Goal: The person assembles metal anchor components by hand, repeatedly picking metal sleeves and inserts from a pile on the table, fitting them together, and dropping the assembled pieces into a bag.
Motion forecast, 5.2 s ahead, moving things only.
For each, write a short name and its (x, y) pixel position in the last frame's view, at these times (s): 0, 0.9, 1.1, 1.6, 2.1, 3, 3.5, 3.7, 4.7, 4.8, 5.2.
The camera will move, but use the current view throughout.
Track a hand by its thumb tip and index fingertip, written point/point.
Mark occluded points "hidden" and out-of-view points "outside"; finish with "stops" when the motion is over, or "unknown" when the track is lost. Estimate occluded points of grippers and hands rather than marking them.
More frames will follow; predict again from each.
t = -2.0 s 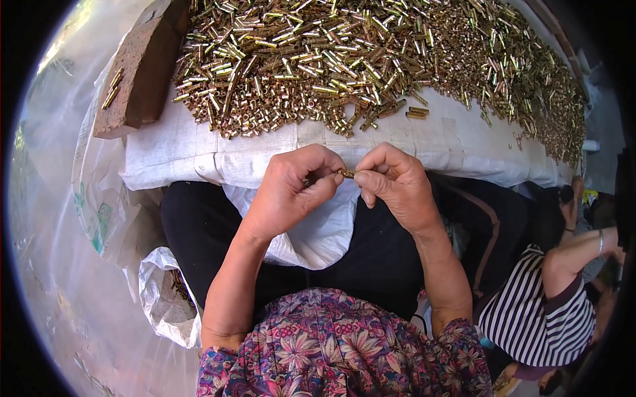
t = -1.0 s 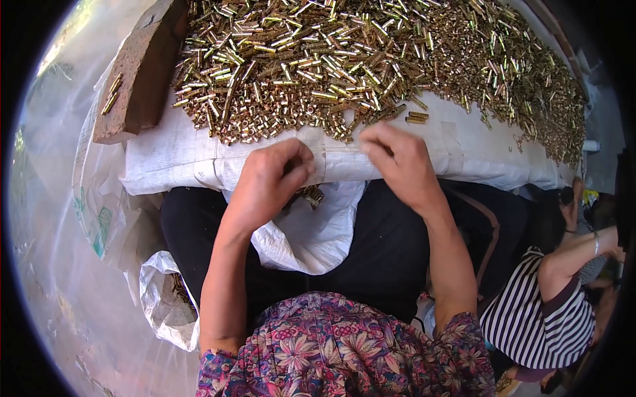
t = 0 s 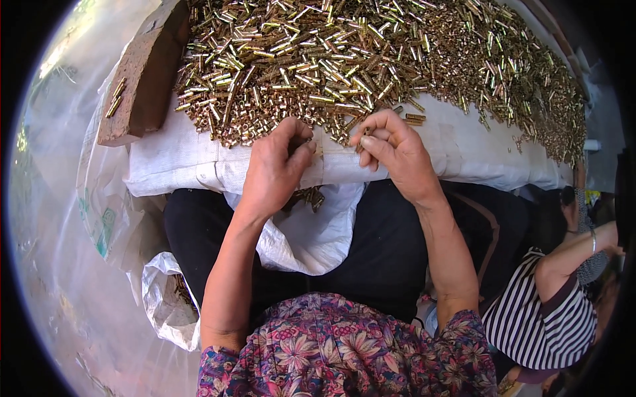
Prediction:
brass anchor sleeve: (363, 140) (352, 179) (353, 185) (345, 213) hidden hidden hidden hidden hidden hidden hidden
brass anchor sleeve: hidden hidden hidden hidden hidden (368, 154) (355, 169) (354, 169) (354, 184) (353, 196) (340, 221)
left hand: (311, 148)/(305, 140) (340, 174)/(340, 174) (343, 185)/(342, 183) (341, 214)/(335, 208) (337, 148)/(325, 139) (327, 142)/(318, 135) (332, 160)/(339, 161) (332, 161)/(342, 161) (340, 183)/(338, 181) (342, 193)/(338, 191) (329, 215)/(326, 208)
right hand: (364, 137)/(357, 128) (361, 179)/(360, 174) (361, 184)/(362, 181) (353, 213)/(354, 210) (356, 119)/(356, 112) (377, 159)/(376, 158) (371, 173)/(369, 171) (370, 173)/(369, 170) (368, 184)/(368, 182) (367, 192)/(365, 190) (355, 206)/(352, 202)

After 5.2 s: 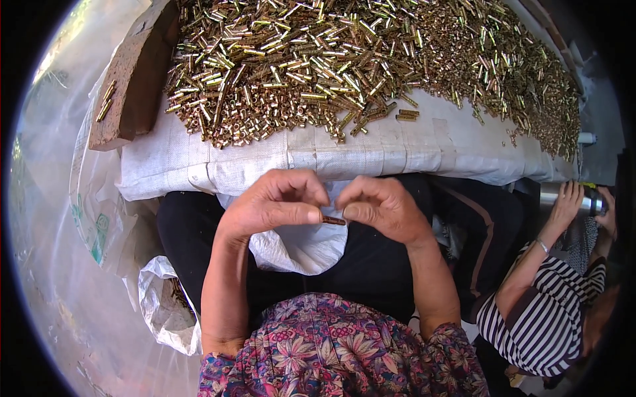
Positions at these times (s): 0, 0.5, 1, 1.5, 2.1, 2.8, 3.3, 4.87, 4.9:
brass anchor sleeve: hidden hidden (356, 114) (358, 155) (350, 173) (340, 207) hidden hidden hidden
small brass insert: hidden hidden hidden (331, 159) (339, 172) hidden hidden hidden hidden
left hand: (322, 215)/(319, 208) (331, 144)/(323, 137) (319, 141)/(311, 135) (324, 157)/(327, 154) (329, 169)/(332, 169) (327, 210)/(325, 205) (327, 151)/(330, 138) (331, 180)/(332, 180) (332, 180)/(332, 180)
right hand: (349, 205)/(346, 200) (356, 120)/(350, 116) (354, 122)/(355, 114) (375, 148)/(371, 147) (368, 165)/(364, 168) (354, 194)/(351, 202) (367, 144)/(363, 134) (349, 190)/(354, 181) (349, 190)/(354, 182)

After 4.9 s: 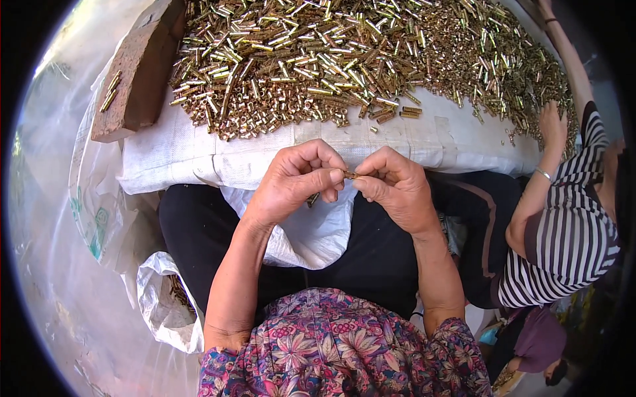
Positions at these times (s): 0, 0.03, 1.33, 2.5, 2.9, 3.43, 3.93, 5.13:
brass anchor sleeve: hidden hidden (380, 102) (373, 144) (364, 155) (364, 176) hidden hidden
left hand: (339, 171)/(339, 172) (339, 172)/(339, 172) (336, 140)/(330, 134) (343, 139)/(340, 139) (349, 154)/(348, 155) (352, 172)/(351, 170) (334, 159)/(328, 155) (353, 156)/(355, 155)
right hand: (355, 182)/(360, 173) (355, 183)/(360, 174) (376, 108)/(379, 99) (390, 137)/(387, 138) (383, 149)/(380, 149) (379, 169)/(375, 172) (396, 130)/(398, 128) (391, 146)/(394, 148)

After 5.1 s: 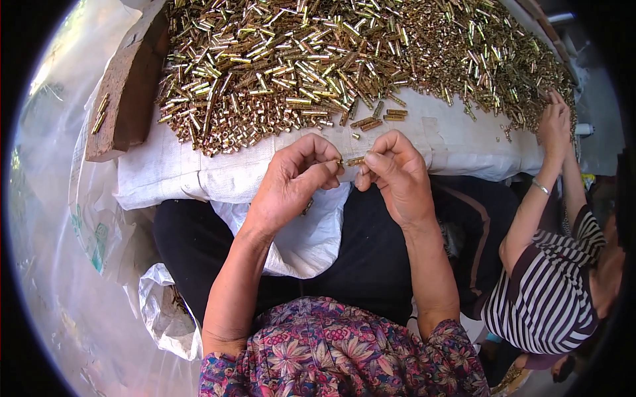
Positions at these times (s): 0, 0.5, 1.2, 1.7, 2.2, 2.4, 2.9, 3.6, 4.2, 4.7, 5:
brass anchor sleeve: (357, 161) (350, 172) (348, 202) hidden hidden hidden hidden hidden hidden hidden hidden
brass anchor sleeve: hidden hidden hidden hidden hidden (365, 123) (340, 166) (343, 179) (333, 201) hidden hidden
small brass insert: (339, 162) (338, 175) hidden hidden hidden hidden hidden hidden hidden hidden hidden
small brass insert: (356, 136) (356, 136) (356, 136) (356, 136) (347, 147) (342, 152) (330, 166) hidden hidden hidden hidden
left hand: (332, 166)/(334, 165) (330, 181)/(324, 180) (337, 207)/(340, 198) (338, 177)/(327, 169) (360, 141)/(351, 129) (341, 144)/(335, 135) (322, 160)/(322, 159) (332, 175)/(325, 174) (327, 200)/(321, 189) (328, 124)/(327, 121) (314, 140)/(308, 134)
right hand: (372, 153)/(376, 154) (365, 162)/(367, 167) (361, 183)/(357, 186) (366, 146)/(366, 142) (369, 126)/(366, 117) (365, 127)/(365, 117) (346, 170)/(344, 164) (346, 186)/(348, 178) (343, 202)/(339, 193) (376, 125)/(367, 117) (369, 140)/(366, 131)

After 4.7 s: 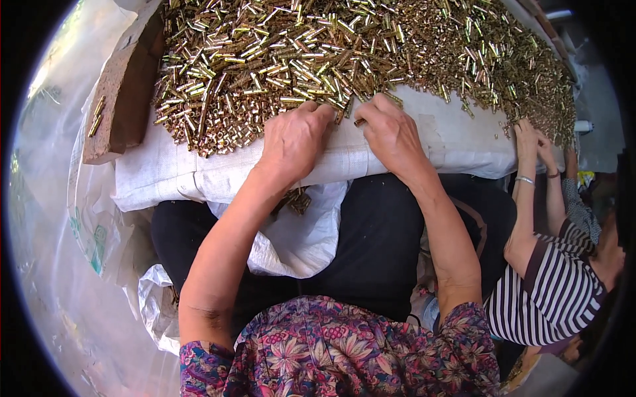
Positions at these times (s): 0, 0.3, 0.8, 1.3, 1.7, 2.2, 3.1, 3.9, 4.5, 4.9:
brass anchor sleeve: (361, 121) (365, 130) (339, 169) (334, 178) (330, 193) hidden hidden hidden hidden hidden
brass anchor sleeve: (389, 115) (389, 115) (389, 115) (389, 115) (389, 115) (389, 115) (363, 127) (320, 173) (327, 188) (330, 196)
left hand: (324, 124)/(323, 120) (310, 139)/(304, 134) (318, 166)/(319, 164) (319, 173)/(320, 175) (325, 193)/(322, 191) (308, 160)/(302, 160) (303, 136)/(294, 135) (305, 168)/(310, 168) (320, 187)/(313, 185) (318, 190)/(313, 185)
right hand: (373, 124)/(363, 115) (365, 139)/(362, 129) (358, 161)/(353, 160) (356, 171)/(352, 172) (346, 176)/(340, 187) (374, 135)/(376, 133) (368, 138)/(372, 133) (338, 173)/(335, 171) (343, 182)/(342, 184) (348, 192)/(343, 190)

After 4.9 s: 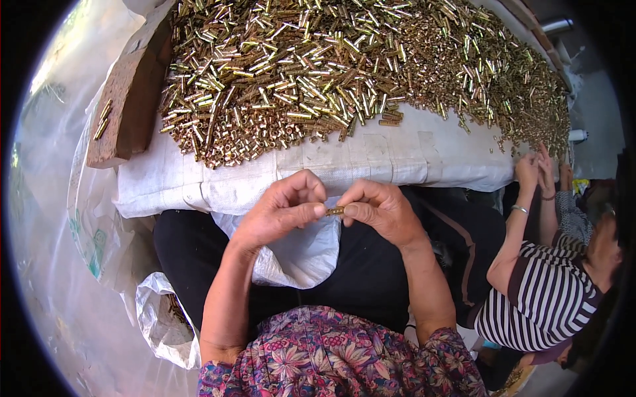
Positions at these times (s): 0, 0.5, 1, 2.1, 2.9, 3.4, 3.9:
brass anchor sleeve: hidden hidden (350, 142) (355, 184) (335, 191) (331, 192) (329, 190)
small brass insert: hidden hidden hidden (320, 167) (325, 190) hidden hidden
left hand: (323, 204)/(317, 199) (322, 148)/(315, 140) (330, 146)/(321, 138) (317, 169)/(315, 169) (317, 186)/(318, 188) stops
right hand: (350, 206)/(346, 204) (352, 131)/(358, 115) (355, 145)/(358, 135) (368, 184)/(361, 184) (349, 191)/(349, 191) (344, 194)/(343, 195) (339, 195)/(339, 196)

